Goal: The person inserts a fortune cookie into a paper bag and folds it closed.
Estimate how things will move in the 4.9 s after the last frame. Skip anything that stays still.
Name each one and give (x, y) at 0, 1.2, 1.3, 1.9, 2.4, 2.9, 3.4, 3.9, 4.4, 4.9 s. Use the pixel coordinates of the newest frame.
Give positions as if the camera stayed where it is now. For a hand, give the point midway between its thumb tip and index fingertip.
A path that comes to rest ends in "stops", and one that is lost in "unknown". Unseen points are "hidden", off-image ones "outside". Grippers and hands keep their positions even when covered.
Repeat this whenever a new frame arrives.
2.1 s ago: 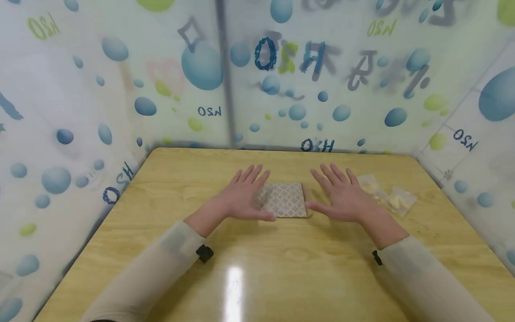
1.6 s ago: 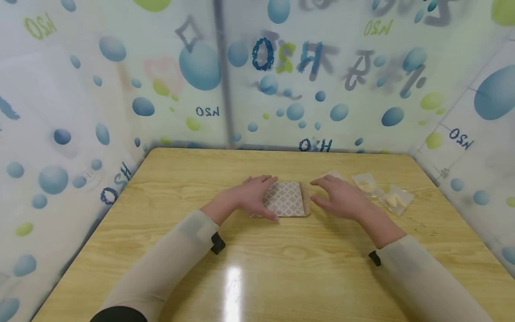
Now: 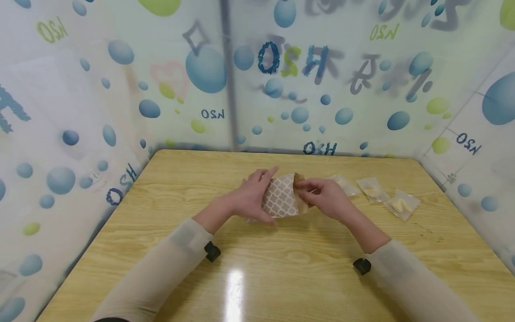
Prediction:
fortune cookie in clear wrapper: (402, 205) (402, 205) (402, 205) (402, 205) (402, 205) (401, 207) (402, 204) (368, 197) (325, 194) (307, 192)
right hand: (293, 190) (296, 188) (300, 187) (380, 188) (395, 200) (398, 203) (396, 199) (364, 192) (323, 188) (304, 186)

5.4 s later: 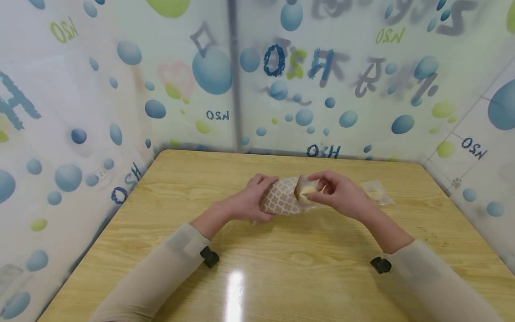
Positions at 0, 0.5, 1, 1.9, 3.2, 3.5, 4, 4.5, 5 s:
fortune cookie in clear wrapper: (376, 193) (376, 193) (376, 193) (376, 193) (380, 194) (369, 188) (340, 189) (320, 191) (311, 193)
right hand: (304, 189) (309, 183) (302, 191) (350, 176) (375, 189) (365, 186) (339, 185) (322, 187) (312, 188)

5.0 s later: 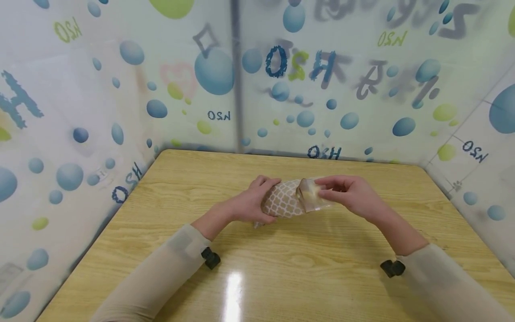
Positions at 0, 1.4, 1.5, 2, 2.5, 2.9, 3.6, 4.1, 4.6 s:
right hand: (313, 189) (314, 187) (313, 187) (306, 191) (303, 195) (302, 196) (324, 188) (342, 184) (336, 193)

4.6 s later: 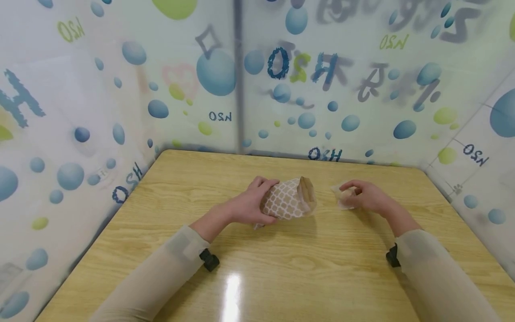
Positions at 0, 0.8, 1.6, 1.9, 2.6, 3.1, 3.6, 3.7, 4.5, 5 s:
fortune cookie in clear wrapper: (345, 196) (340, 196) (312, 194) (309, 192) (302, 189) (300, 190) (298, 191) (297, 191) hidden hidden
right hand: (337, 194) (334, 193) (310, 190) (306, 188) (307, 184) (305, 187) (299, 191) (298, 191) (294, 197) (304, 178)

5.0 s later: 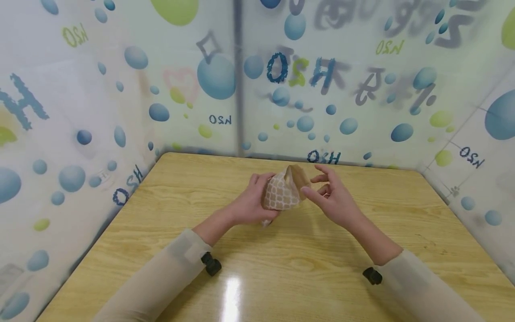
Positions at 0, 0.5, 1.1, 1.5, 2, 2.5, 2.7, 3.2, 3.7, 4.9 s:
patterned brown paper bag: (282, 191) (292, 190) (291, 203) (290, 206) (290, 212) (289, 213) (290, 212) (289, 215) (289, 212) (291, 222)
right hand: (302, 180) (298, 184) (300, 192) (301, 195) (301, 194) (297, 197) (296, 196) (298, 198) (301, 194) (302, 201)

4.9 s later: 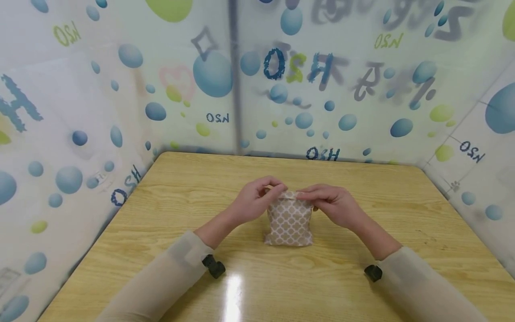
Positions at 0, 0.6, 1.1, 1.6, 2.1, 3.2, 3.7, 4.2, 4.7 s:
left hand: (280, 192) (286, 196) (285, 198) (279, 195) (273, 195) (267, 194) (269, 192) (273, 192) unknown

